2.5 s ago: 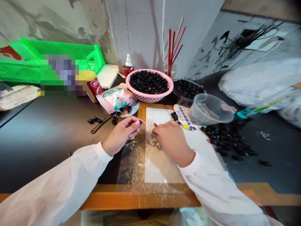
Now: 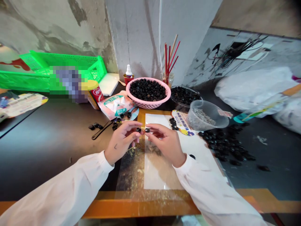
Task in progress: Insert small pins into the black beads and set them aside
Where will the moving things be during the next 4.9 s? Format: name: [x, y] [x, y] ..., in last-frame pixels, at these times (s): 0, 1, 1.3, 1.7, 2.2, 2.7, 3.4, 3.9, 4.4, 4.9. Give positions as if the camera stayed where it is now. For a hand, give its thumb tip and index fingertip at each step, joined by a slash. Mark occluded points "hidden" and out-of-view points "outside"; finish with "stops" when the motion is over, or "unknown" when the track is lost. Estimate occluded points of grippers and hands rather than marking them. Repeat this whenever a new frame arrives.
black bead: [147, 130] [143, 134] [143, 133] [141, 133] [142, 134] [143, 137] [143, 138] [145, 141] [150, 142] [150, 143]
left hand: [142, 132]/[141, 128] [146, 139]/[142, 131] [146, 138]/[142, 131] [145, 137]/[141, 130] [147, 139]/[141, 133] [147, 141]/[142, 133] [146, 141]/[144, 133] [145, 141]/[148, 135] [151, 155]/[150, 136] [145, 141]/[147, 133]
right hand: [146, 134]/[145, 126] [144, 138]/[142, 133] [145, 137]/[142, 133] [145, 137]/[142, 132] [146, 136]/[142, 134] [145, 139]/[144, 138] [142, 142]/[138, 136] [140, 146]/[140, 146] [143, 145]/[151, 150] [145, 148]/[144, 147]

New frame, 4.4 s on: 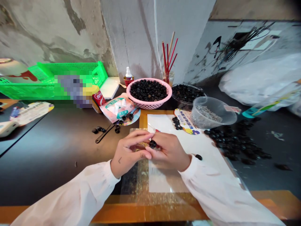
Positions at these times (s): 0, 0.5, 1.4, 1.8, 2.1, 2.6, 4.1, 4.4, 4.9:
black bead: [152, 144] [152, 145] [150, 144] [146, 142] [147, 146] [154, 144] [170, 141] [212, 142] hidden
left hand: [154, 157]/[152, 137] [147, 143]/[149, 134] [148, 148]/[151, 139] [148, 145]/[150, 134] [145, 147]/[149, 141] [150, 147]/[153, 137] [131, 125]/[135, 125] [122, 127]/[123, 125] [152, 143]/[154, 141]
right hand: [145, 147]/[154, 151] [146, 150]/[147, 149] [151, 154]/[146, 150] [144, 151]/[142, 149] [144, 154]/[143, 156] [148, 152]/[151, 152] [160, 145]/[164, 142] [208, 143]/[204, 135] [182, 127]/[180, 128]

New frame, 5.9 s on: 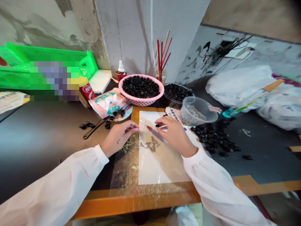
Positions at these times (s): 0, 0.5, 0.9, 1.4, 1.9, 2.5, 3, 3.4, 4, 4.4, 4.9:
black bead: [158, 126] [142, 129] [142, 132] [141, 131] [140, 132] [141, 132] [143, 131] [146, 128] [140, 132] [139, 132] [140, 134]
black bead cap: hidden hidden hidden hidden hidden hidden hidden [132, 125] [138, 132] [138, 132] [139, 134]
left hand: [138, 129]/[138, 130] [139, 128]/[138, 127] [139, 129]/[138, 130] [140, 130]/[139, 132] [139, 129]/[138, 130] [139, 132]/[141, 132] [121, 115]/[124, 113] [135, 128]/[132, 123] [141, 136]/[141, 130] [141, 136]/[141, 129] [140, 136]/[143, 133]
right hand: [158, 128]/[154, 125] [142, 131]/[144, 126] [141, 134]/[143, 129] [141, 133]/[143, 129] [140, 133]/[142, 130] [141, 133]/[142, 130] [143, 131]/[145, 129] [145, 131]/[149, 127] [142, 135]/[142, 132] stops

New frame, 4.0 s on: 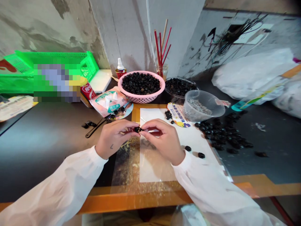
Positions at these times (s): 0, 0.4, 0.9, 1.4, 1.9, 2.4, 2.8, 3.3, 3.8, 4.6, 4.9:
black bead: [138, 129] [138, 129] [139, 132] [139, 132] [138, 131] [139, 134] [140, 137] [141, 138] [142, 143] [146, 140] [148, 144]
left hand: [140, 133]/[140, 127] [140, 133]/[140, 126] [139, 133]/[142, 131] [143, 136]/[140, 129] [142, 137]/[139, 128] [143, 138]/[141, 131] [141, 137]/[143, 132] [142, 139]/[145, 134] [142, 143]/[146, 139] [148, 152]/[146, 125] [150, 150]/[147, 137]
right hand: [141, 132]/[141, 130] [141, 133]/[141, 130] [139, 133]/[142, 131] [141, 134]/[145, 124] [141, 135]/[141, 135] [144, 134]/[143, 137] [136, 141]/[139, 139] [137, 145]/[137, 145] [136, 151]/[137, 150] [137, 146]/[151, 149] [140, 148]/[154, 155]

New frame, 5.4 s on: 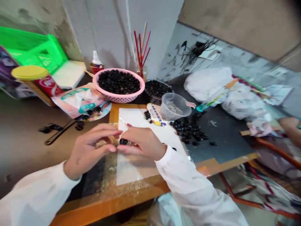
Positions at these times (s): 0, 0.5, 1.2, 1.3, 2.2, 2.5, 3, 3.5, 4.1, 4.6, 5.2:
black bead: [123, 141] [176, 132] hidden hidden hidden hidden hidden hidden hidden hidden hidden
black bead: hidden hidden [153, 121] [152, 121] [122, 135] [122, 135] [120, 135] [121, 134] [121, 134] [124, 129] [122, 132]
left hand: [120, 145]/[121, 134] [87, 123]/[89, 122] [123, 140]/[124, 142] [122, 140]/[123, 143] [118, 136]/[118, 137] [119, 136]/[123, 135] [118, 133]/[118, 132] [119, 133]/[117, 132] [118, 134]/[119, 135] [96, 120]/[91, 121] [104, 125]/[103, 120]
right hand: [117, 151]/[123, 146] [175, 133]/[172, 125] [153, 124]/[151, 121] [152, 122]/[149, 119] [121, 140]/[125, 134] [120, 140]/[125, 133] [119, 139]/[124, 132] [119, 139]/[124, 133] [120, 136]/[123, 131] [124, 131]/[126, 128] [121, 135]/[124, 131]

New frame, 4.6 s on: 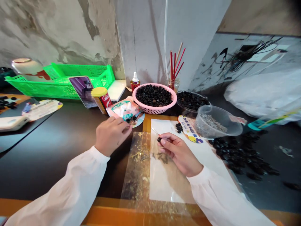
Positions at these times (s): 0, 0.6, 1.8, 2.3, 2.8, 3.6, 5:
black bead: [159, 139] [158, 142] [154, 142] [153, 144] [154, 146] [155, 151] [161, 160]
black bead cap: hidden [137, 129] [152, 142] [152, 144] hidden hidden hidden
left hand: [133, 127]/[129, 127] [139, 132]/[138, 128] [153, 145]/[154, 139] [154, 146]/[154, 143] [156, 148]/[155, 141] [153, 151]/[155, 149] [158, 163]/[162, 146]
right hand: [160, 141]/[160, 138] [158, 145]/[159, 141] [156, 146]/[159, 140] [155, 149]/[157, 146] [156, 149]/[157, 147] [152, 155]/[155, 153] [154, 164]/[160, 164]

